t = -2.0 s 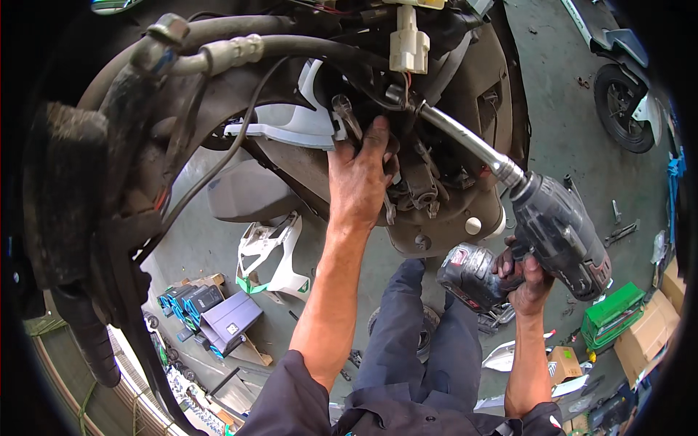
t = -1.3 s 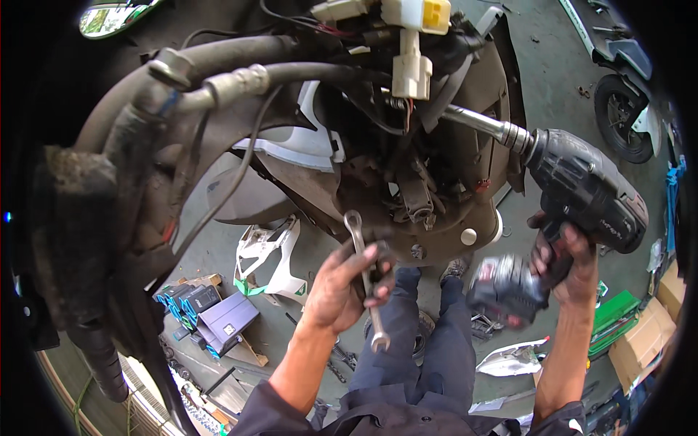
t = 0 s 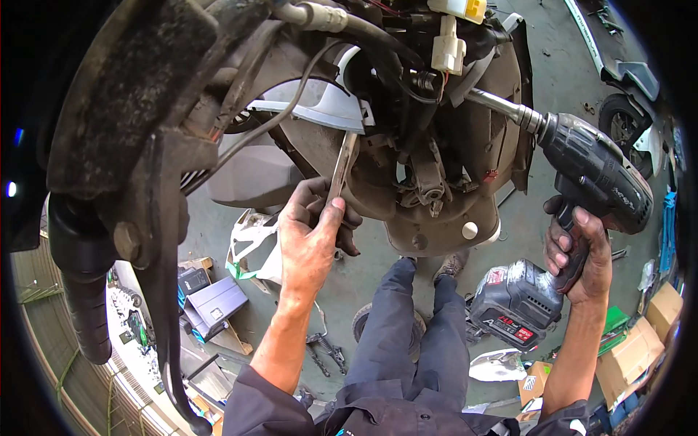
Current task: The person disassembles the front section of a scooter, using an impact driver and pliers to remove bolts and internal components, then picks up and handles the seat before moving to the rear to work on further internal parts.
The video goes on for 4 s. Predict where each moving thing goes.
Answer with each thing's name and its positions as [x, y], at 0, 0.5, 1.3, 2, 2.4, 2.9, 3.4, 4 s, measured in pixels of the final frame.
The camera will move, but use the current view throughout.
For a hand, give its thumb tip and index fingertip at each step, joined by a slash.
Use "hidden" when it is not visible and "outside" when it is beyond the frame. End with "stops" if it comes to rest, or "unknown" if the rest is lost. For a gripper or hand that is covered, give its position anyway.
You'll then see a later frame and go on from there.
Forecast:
black cordless impact driver with socket extension: [583, 185] [583, 187] [588, 178] [585, 175] [592, 172] [594, 175] [596, 183] [594, 198]
silver combination wrench: [342, 169] [346, 143] [350, 136] [351, 135] [351, 134] [349, 135] [354, 136] [357, 129]
left hand: [341, 194]/[341, 182] [342, 163]/[343, 155] [344, 152]/[343, 148] [344, 150]/[342, 143] [342, 152]/[340, 144] [339, 154]/[338, 146] [346, 156]/[344, 146] [351, 150]/[349, 140]
right hand: [584, 204]/[552, 204] [583, 206]/[553, 206] [596, 211]/[562, 205] [580, 209]/[560, 203] [587, 205]/[567, 201] [583, 214]/[566, 202] [583, 217]/[568, 209] [580, 233]/[560, 215]

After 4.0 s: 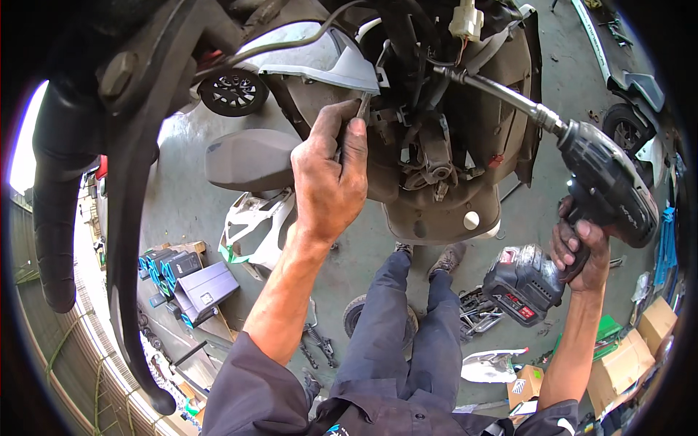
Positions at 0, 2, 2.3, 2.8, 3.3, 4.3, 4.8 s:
black cordless impact driver with socket extension: [598, 191] [577, 275] [485, 326] [456, 343] [438, 349] [425, 360] [421, 364]
silver combination wrench: [366, 102] [361, 181] [486, 236] [478, 323] [466, 303] [473, 310] hidden
left hand: [359, 121]/[357, 113] [349, 211]/[361, 193] [459, 281]/[467, 255] [471, 324]/[469, 321] [467, 304]/[465, 300] [446, 271]/[441, 266] [437, 274]/[434, 268]
right hand: [584, 223]/[564, 206] [555, 309]/[538, 279] [458, 340]/[474, 296] [447, 340]/[453, 324] [441, 348]/[436, 350] [429, 359]/[434, 368] [421, 364]/[425, 368]

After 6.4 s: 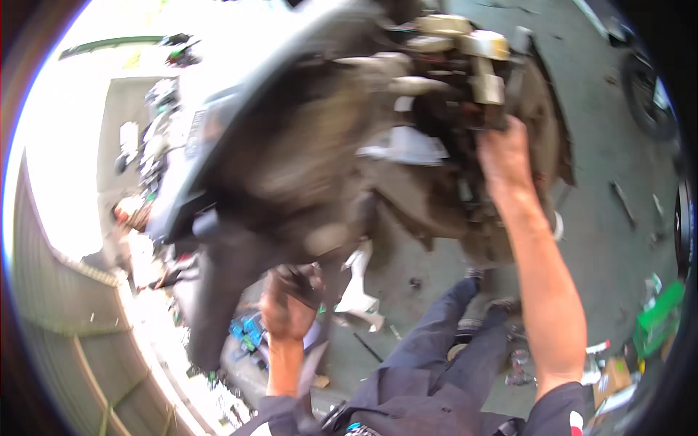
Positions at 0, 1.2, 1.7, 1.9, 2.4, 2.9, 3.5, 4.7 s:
scooter handlebar with gray oval cover: [322, 76] [399, 15] [372, 27] [373, 29] [363, 20] [357, 18] outside hidden
long steel bolt: hidden hidden hidden hidden hidden hidden [566, 245] [549, 357]
left hand: [260, 276]/[306, 265] [249, 252]/[232, 198] [241, 272]/[222, 216] [236, 266]/[217, 209] [230, 262]/[218, 207] [230, 261]/[219, 208] [216, 241]/[213, 212] [561, 317]/[559, 306]
right hand: [474, 112]/[469, 119] [482, 116]/[487, 107] [468, 127]/[470, 112] [463, 123]/[471, 110] [470, 116]/[482, 111] [480, 115]/[479, 115] [577, 255]/[576, 253] [548, 366]/[544, 361]

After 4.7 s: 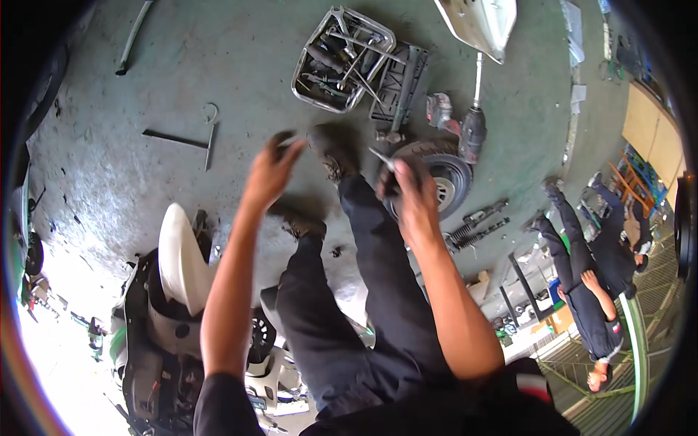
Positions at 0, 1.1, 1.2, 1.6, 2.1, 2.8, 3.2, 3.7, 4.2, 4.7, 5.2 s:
silver combination wrench: [353, 68] [318, 165] [310, 175] [289, 200] [285, 215] [294, 222] [303, 236] [317, 242] [314, 227] [317, 210] [344, 158]
long steel bolt: [383, 159] [369, 140] [356, 142] [333, 147] [326, 154] [336, 155] [327, 165] [343, 170] [361, 157] [359, 139] hidden
left hand: [293, 142]/[285, 134] [307, 195]/[302, 193] [302, 211]/[298, 208] [291, 235]/[288, 229] [291, 252]/[286, 245] [296, 256]/[293, 249] [288, 256]/[287, 246] [294, 261]/[294, 250] [304, 246]/[300, 243] [311, 237]/[306, 234] [357, 226]/[342, 211]
right hand: [403, 163]/[394, 167] [375, 151]/[381, 140] [362, 154]/[369, 141] [341, 156]/[343, 141] [334, 162]/[347, 154] [336, 158]/[363, 160] [331, 157]/[354, 153] [344, 168]/[366, 170] [366, 140]/[367, 165] [350, 143]/[358, 146] [362, 157]/[362, 159]

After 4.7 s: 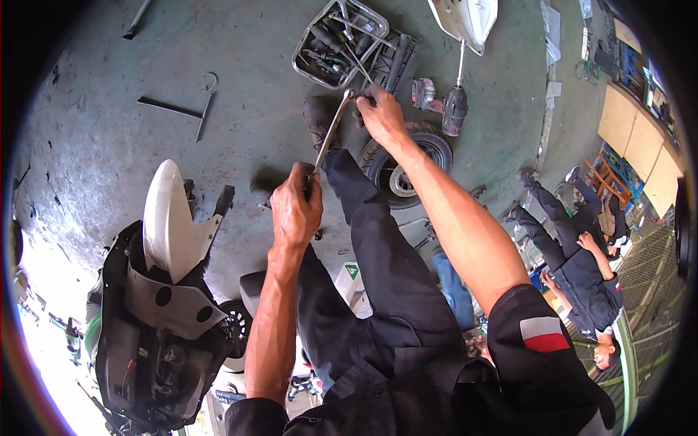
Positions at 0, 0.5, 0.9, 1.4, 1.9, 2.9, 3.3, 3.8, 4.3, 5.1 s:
silver combination wrench: [329, 136] [350, 107] hidden hidden hidden hidden hidden hidden hidden hidden
scooter handlebar with gray oval cover: outside outside outside outside [149, 421] outside stops
left hand: [314, 176]/[309, 174] [356, 174]/[340, 162] [338, 174]/[324, 169] outside outside [205, 421]/outside [97, 399]/[99, 382] [103, 399]/[92, 386] outside/[135, 426] unknown
right hand: [353, 97]/[358, 103] [358, 120]/[357, 124] [416, 76]/[415, 74] [431, 131]/[427, 125] [510, 91]/[494, 89] unknown

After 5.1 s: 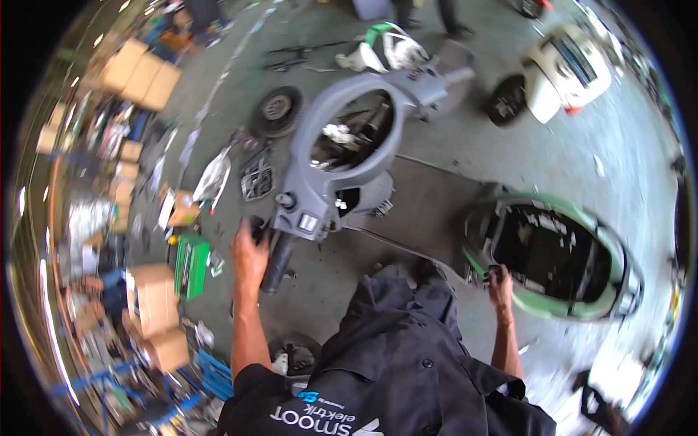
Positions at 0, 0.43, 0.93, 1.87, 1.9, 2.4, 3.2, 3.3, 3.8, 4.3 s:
scooter handlebar with gray oval cover: [349, 133] [349, 133] [361, 140] [408, 144] [406, 143] [420, 144] [386, 135] [378, 134] [367, 135] [364, 137]
left hand: [269, 229]/[257, 223] [293, 245]/[269, 250] [337, 267]/[310, 261] [376, 304]/[356, 303] [376, 304]/[356, 304] [388, 300]/[364, 301] [360, 294]/[341, 284] [348, 285]/[331, 278] [330, 273]/[313, 271] [331, 294]/[317, 281]
right hand: [491, 270]/[491, 267] [468, 77]/[449, 49] [448, 74]/[436, 63] [479, 69]/[474, 58] [478, 70]/[472, 58] [485, 70]/[475, 59] [457, 68]/[445, 56] [450, 69]/[440, 57] [454, 74]/[442, 63] [453, 75]/[443, 61]

